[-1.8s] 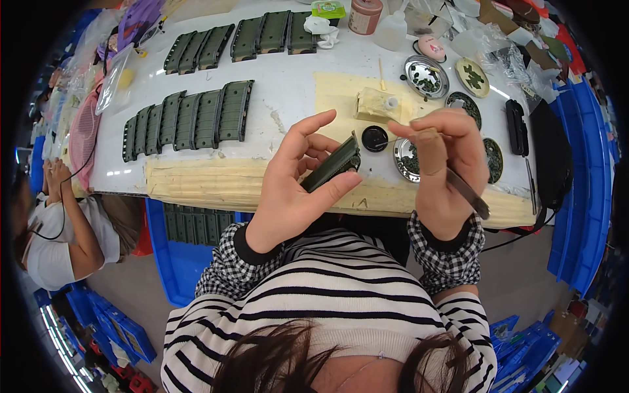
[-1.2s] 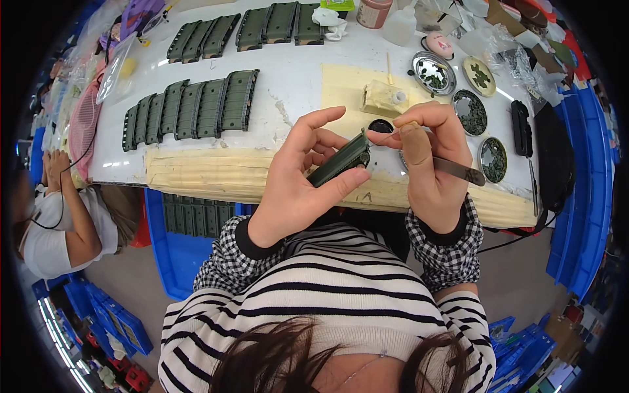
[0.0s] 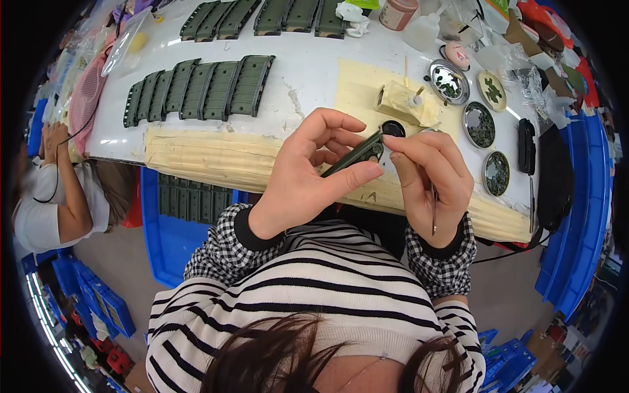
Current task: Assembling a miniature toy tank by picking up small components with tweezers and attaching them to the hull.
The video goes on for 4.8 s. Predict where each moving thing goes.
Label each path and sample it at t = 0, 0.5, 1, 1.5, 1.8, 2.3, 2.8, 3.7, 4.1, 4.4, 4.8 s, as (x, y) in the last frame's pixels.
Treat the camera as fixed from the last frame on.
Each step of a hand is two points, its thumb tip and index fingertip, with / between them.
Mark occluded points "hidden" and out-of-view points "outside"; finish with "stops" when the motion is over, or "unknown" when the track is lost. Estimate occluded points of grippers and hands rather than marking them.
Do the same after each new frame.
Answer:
green camouflage toy tank hull: (356, 156) (366, 153) (365, 154) (216, 87) (131, 96) hidden hidden (133, 106) stops
green camouflage toy tank hull: (195, 22) (195, 22) (195, 22) (195, 22) (195, 22) (193, 23) (156, 13) (341, 141) (352, 155) (355, 159) (361, 162)
metal tweezers: (433, 196) (427, 198) (454, 196) (456, 197) (446, 192) (443, 198) (489, 206) (467, 161) (475, 168) (468, 162) (467, 160)
left hand: (378, 173)/(357, 128) (371, 170)/(359, 130) (339, 144)/(367, 137) (239, 92)/(206, 71) (140, 95)/(120, 94) (187, 13)/(176, 17) (143, 14)/(155, 8) (350, 129)/(344, 90) (356, 138)/(367, 145) (358, 142)/(368, 151) unknown
right hand: (395, 157)/(394, 138) (391, 157)/(394, 137) (424, 156)/(420, 153) (428, 159)/(422, 157) (415, 157)/(409, 157) (407, 164)/(405, 162) (506, 191)/(472, 172) (448, 147)/(444, 142) (453, 149)/(446, 142) (446, 147)/(445, 142) (449, 145)/(444, 141)

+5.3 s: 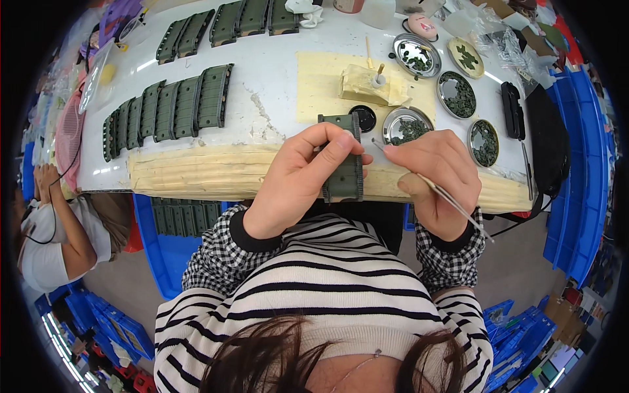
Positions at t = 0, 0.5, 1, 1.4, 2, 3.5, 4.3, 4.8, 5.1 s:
green camouflage toy tank hull: (341, 158) (345, 166) (345, 169) (333, 160) (295, 144) (301, 141) (304, 145) stops
metal tweezers: (433, 189) (404, 209) (401, 212) (448, 162) (415, 132) (422, 179) (415, 196) (411, 216) (410, 218)
left hand: (345, 134)/(357, 151) (334, 130)/(353, 143) (333, 132)/(353, 150) (325, 136)/(333, 102) (294, 134)/(306, 106) (296, 127)/(306, 108) (298, 133)/(306, 109) (294, 134)/(303, 106) (295, 135)/(301, 108)
right hand: (387, 179)/(393, 150) (363, 205)/(364, 166) (368, 196)/(361, 167) (406, 144)/(395, 135) (382, 121)/(378, 116) (386, 164)/(371, 152) (376, 179)/(368, 165) (368, 211)/(368, 178) (369, 200)/(367, 176)

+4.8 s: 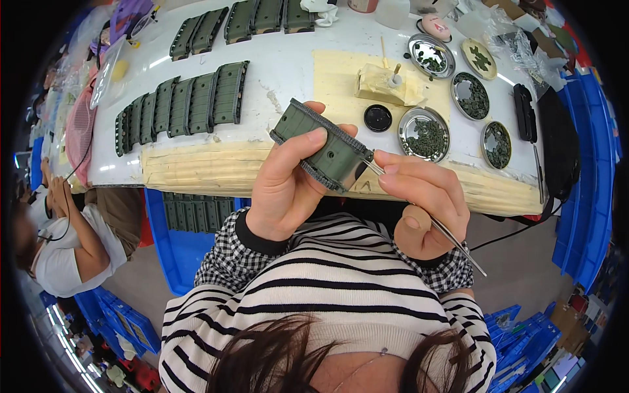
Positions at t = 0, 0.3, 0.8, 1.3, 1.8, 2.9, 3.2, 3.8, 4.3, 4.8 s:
green camouflage toy tank hull: (321, 146) (323, 145) (323, 147) (320, 147) (317, 135) (375, 172) (370, 177) (368, 180) (369, 180) (343, 156)
metal tweezers: (426, 215) (424, 217) (422, 214) (425, 212) (480, 179) (450, 185) (427, 197) (441, 170) (439, 170) (462, 156)
left hand: (311, 132)/(319, 104) (312, 133)/(317, 106) (312, 135)/(314, 108) (311, 134)/(315, 108) (309, 126)/(316, 101) (355, 133)/(376, 155) (353, 136)/(365, 159) (351, 134)/(359, 169) (352, 134)/(360, 168) (334, 140)/(336, 103)
right hand: (384, 210)/(385, 177) (385, 198)/(384, 174) (385, 189)/(383, 168) (384, 190)/(381, 170) (460, 155)/(443, 142) (416, 167)/(410, 153) (383, 186)/(384, 162) (415, 164)/(391, 155) (413, 165)/(390, 153) (434, 135)/(410, 132)

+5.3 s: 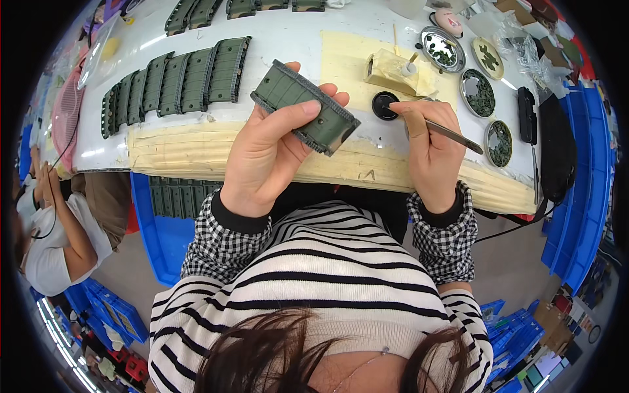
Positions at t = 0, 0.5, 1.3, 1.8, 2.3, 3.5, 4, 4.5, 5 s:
green camouflage toy tank hull: (305, 108) (324, 115) (327, 116) (330, 115) (331, 115) (324, 46) (345, 62) (364, 89) (363, 91)
metal tweezers: (437, 129) (437, 191) (429, 186) (420, 203) (425, 206) (479, 203) (479, 230) (463, 217) (464, 217)
left hand: (311, 105)/(301, 65) (322, 97)/(322, 73) (328, 100)/(329, 80) (328, 100)/(330, 80) (330, 101)/(329, 78) (264, 38)/(338, 40) (280, 45)/(353, 56) (291, 59)/(351, 67) (289, 64)/(349, 65)
right hand: (405, 111)/(401, 107) (403, 175)/(385, 159) (391, 175)/(378, 156) (376, 187)/(373, 163) (381, 186)/(378, 166) (488, 208)/(439, 161) (412, 196)/(439, 161) (423, 183)/(428, 147) (425, 182)/(428, 145)

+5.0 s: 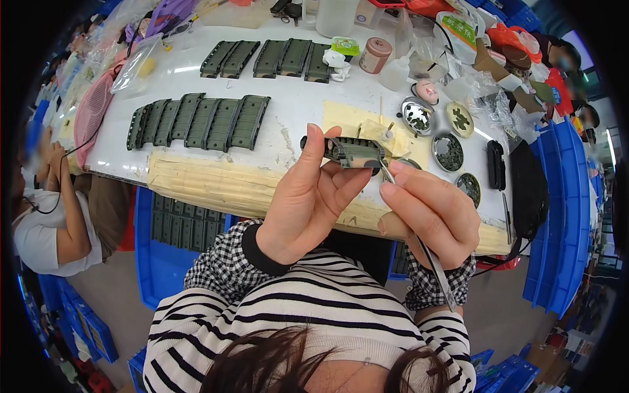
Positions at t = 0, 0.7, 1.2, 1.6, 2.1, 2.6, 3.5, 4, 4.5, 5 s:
green camouflage toy tank hull: (351, 151) (349, 151) (340, 126) (362, 180) (354, 267) (337, 190) (328, 189) (329, 187) (344, 189) (342, 189)
metal tweezers: (419, 236) (408, 236) (437, 199) (438, 192) (405, 234) (462, 169) (464, 152) (473, 154) (474, 185) (448, 196)
left hand: (303, 128)/(343, 132) (305, 127)/(347, 135) (301, 113)/(349, 126) (304, 144)/(367, 153) (348, 263)/(368, 250) (328, 193)/(345, 174) (332, 188)/(332, 156) (331, 182)/(329, 142) (348, 184)/(362, 185) (347, 180)/(358, 187)
right hand: (391, 215)/(390, 186) (385, 212)/(385, 185) (421, 178)/(409, 157) (377, 194)/(420, 186) (373, 259)/(398, 245) (462, 164)/(461, 158) (455, 151)/(457, 145) (463, 149)/(462, 141) (439, 169)/(438, 158) (444, 191)/(444, 176)

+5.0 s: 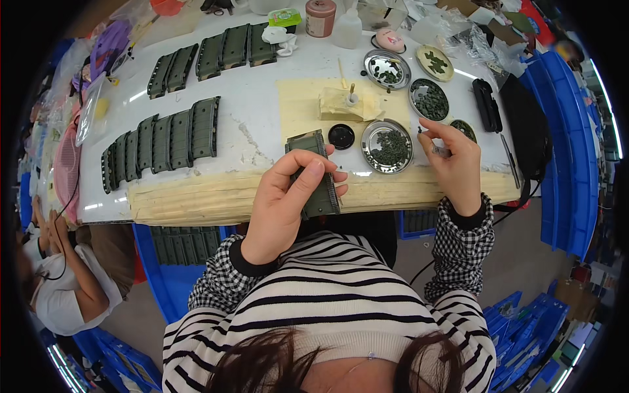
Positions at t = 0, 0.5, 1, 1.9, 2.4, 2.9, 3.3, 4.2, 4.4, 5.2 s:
green camouflage toy tank hull: (313, 174) (313, 176) (323, 170) (322, 185) (329, 185) (329, 187) (330, 185) (326, 193) (323, 189) (335, 187)
metal tweezers: (439, 150) (442, 142) (398, 186) (416, 180) (390, 200) (381, 212) (380, 216) (470, 143) (468, 142) (443, 185)
left hand: (314, 163)/(330, 166) (315, 165)/(329, 173) (335, 167)/(344, 166) (326, 190)/(306, 123) (331, 202)/(322, 138) (330, 203)/(322, 140) (335, 197)/(324, 136) (334, 197)/(328, 142) (332, 198)/(321, 139) (349, 193)/(359, 184)
right hand: (434, 145)/(429, 129) (438, 136)/(437, 127) (351, 169)/(348, 156) (367, 161)/(372, 149) (363, 164)/(365, 153) (372, 172)/(362, 154) (370, 173)/(359, 153) (459, 143)/(460, 136) (457, 142)/(456, 134) (431, 172)/(426, 164)

